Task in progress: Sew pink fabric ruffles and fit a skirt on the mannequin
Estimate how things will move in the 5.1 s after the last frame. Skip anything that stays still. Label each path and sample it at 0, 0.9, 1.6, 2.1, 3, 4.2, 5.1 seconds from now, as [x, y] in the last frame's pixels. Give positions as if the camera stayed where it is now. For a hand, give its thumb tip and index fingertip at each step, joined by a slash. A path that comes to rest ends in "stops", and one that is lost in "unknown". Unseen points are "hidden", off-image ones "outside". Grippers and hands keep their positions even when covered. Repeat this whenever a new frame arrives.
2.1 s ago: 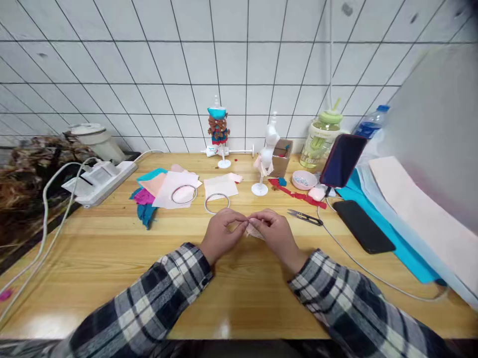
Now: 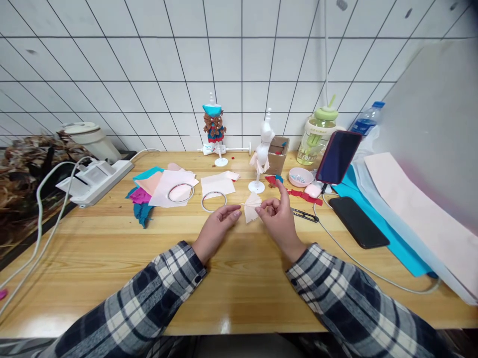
pink pleated fabric ruffle: [252, 208] [245, 221] [245, 228] [243, 229] [243, 226] [243, 232] [245, 227]
left hand: [241, 211]/[242, 207] [245, 216]/[241, 217] [248, 221]/[246, 223] [245, 219]/[245, 222] [242, 217]/[242, 220] [245, 220]/[244, 226] [248, 225]/[247, 222]
right hand: [258, 209]/[278, 181] [250, 215]/[261, 192] [247, 216]/[246, 218] [248, 219]/[246, 218] [248, 217]/[245, 215] [246, 221]/[244, 220] [247, 222]/[248, 220]

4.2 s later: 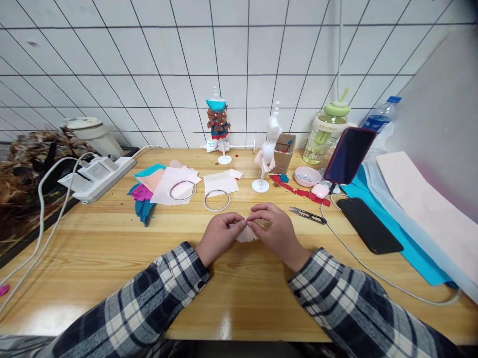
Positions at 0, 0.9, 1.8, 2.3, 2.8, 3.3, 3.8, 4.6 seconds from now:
pink pleated fabric ruffle: [246, 233] [249, 228] [246, 220] [243, 224] [246, 222] [277, 201] [268, 182] [255, 197]
white miniature mannequin with pink skirt: [267, 152] [267, 152] [267, 152] [267, 152] [267, 152] [266, 149] [256, 172] [251, 178]
left hand: [249, 221]/[247, 227] [252, 226]/[251, 223] [245, 219]/[246, 208] [246, 217]/[245, 216] [250, 224]/[244, 215] [275, 172]/[270, 170] [259, 204]/[261, 212] [254, 211]/[256, 221]
right hand: [250, 221]/[248, 221] [251, 223]/[252, 221] [254, 220]/[251, 218] [247, 223]/[249, 221] [251, 219]/[251, 218] [284, 196]/[283, 197] [280, 165]/[275, 168] [257, 186]/[263, 172]

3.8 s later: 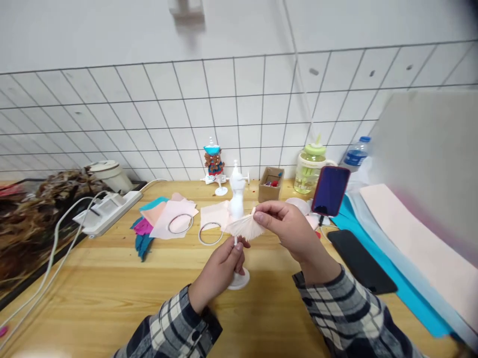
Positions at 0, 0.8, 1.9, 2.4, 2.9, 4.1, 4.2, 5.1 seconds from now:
pink pleated fabric ruffle: [245, 228] [239, 238] [239, 237] [248, 241] [239, 231] [238, 234] [240, 232] [226, 229]
white miniature mannequin with pink skirt: [237, 217] [233, 223] [235, 224] [237, 228] [228, 227] [234, 224] [235, 225] [223, 220]
left hand: [244, 243]/[248, 249] [240, 250]/[243, 258] [237, 253]/[242, 261] [242, 258]/[245, 271] [239, 249]/[243, 260] [236, 256]/[241, 263] [237, 258]/[241, 265] [231, 245]/[234, 251]
right hand: [253, 214]/[252, 214] [239, 228]/[246, 213] [243, 226]/[245, 214] [245, 231]/[243, 223] [243, 217]/[254, 213] [243, 238]/[239, 240] [244, 240]/[242, 244] [232, 232]/[237, 239]

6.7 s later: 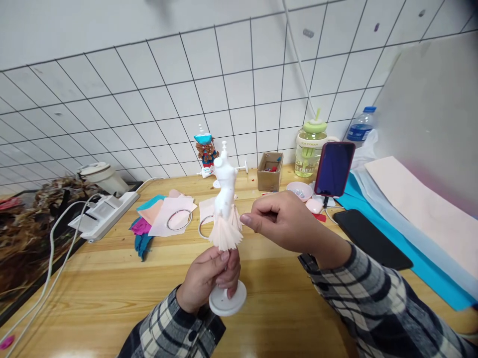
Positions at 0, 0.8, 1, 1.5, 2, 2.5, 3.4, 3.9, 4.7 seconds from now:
pink pleated fabric ruffle: [226, 234] [232, 225] [229, 224] [229, 224] [235, 226] [236, 225] [241, 229] [224, 227] [214, 227]
white miniature mannequin with pink skirt: [225, 217] [231, 213] [227, 212] [225, 217] [233, 214] [235, 212] [232, 216] [218, 209] [212, 213]
left hand: [227, 252]/[229, 270] [239, 241]/[240, 255] [239, 241]/[242, 253] [237, 239]/[241, 251] [242, 244]/[243, 257] [242, 244]/[244, 255] [248, 250]/[246, 266] [231, 240]/[234, 251] [224, 245]/[226, 259]
right hand: [240, 220]/[266, 232] [240, 214]/[244, 215] [239, 211]/[241, 211] [241, 216]/[240, 217] [246, 216]/[248, 217] [248, 214]/[250, 215] [240, 219]/[235, 203] [224, 224]/[241, 224] [235, 228]/[233, 219]

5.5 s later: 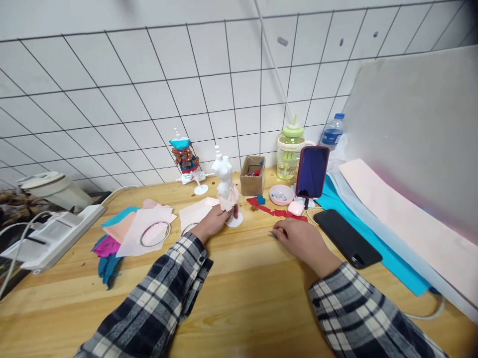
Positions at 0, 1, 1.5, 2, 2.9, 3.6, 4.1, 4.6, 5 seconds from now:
small folded pink fabric piece: hidden hidden [191, 195] [218, 253] [233, 256] [232, 263] [226, 250] [224, 253] [224, 255]
left hand: [236, 207]/[236, 216] [218, 207]/[217, 204] [181, 187]/[189, 186] [216, 244]/[215, 234] [232, 259]/[234, 258] [228, 260]/[230, 260] [234, 262]/[234, 249] [231, 258]/[232, 254] [232, 262]/[234, 257]
right hand: [277, 228]/[277, 232] [280, 235]/[282, 236] [282, 222]/[281, 224] [223, 252]/[223, 247] [236, 251]/[239, 248] [237, 262]/[235, 249] [236, 251]/[238, 249] [234, 257]/[236, 255] [235, 257]/[238, 257]

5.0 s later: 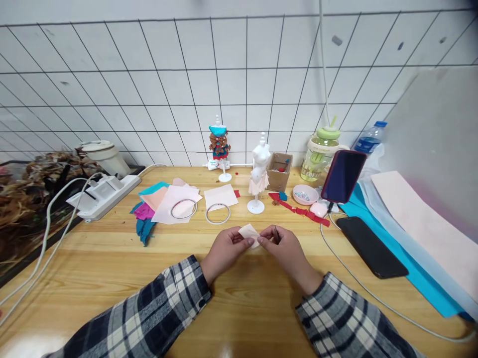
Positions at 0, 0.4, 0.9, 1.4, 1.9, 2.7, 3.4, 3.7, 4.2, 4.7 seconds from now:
small folded pink fabric piece: [249, 235] [243, 225] [240, 217] [242, 219] [244, 221] [246, 221] [248, 223] [249, 224] [251, 225] [252, 227]
black thread snips: [273, 236] [271, 238] [255, 236] [255, 258] [253, 259] [254, 256] [258, 241] stops
left hand: [259, 241]/[258, 238] [247, 229]/[246, 228] [245, 221]/[244, 222] [247, 222]/[244, 226] [250, 222]/[247, 229] [252, 223]/[248, 228] [254, 228]/[255, 224] [254, 228]/[256, 223] [255, 231]/[257, 227] [256, 233]/[258, 230]
right hand: [259, 239]/[260, 240] [260, 233]/[261, 234] [257, 238]/[250, 244] [251, 240]/[248, 251] [249, 243]/[247, 251] [251, 240]/[248, 249] [261, 239]/[258, 254] [261, 240]/[258, 256] stops

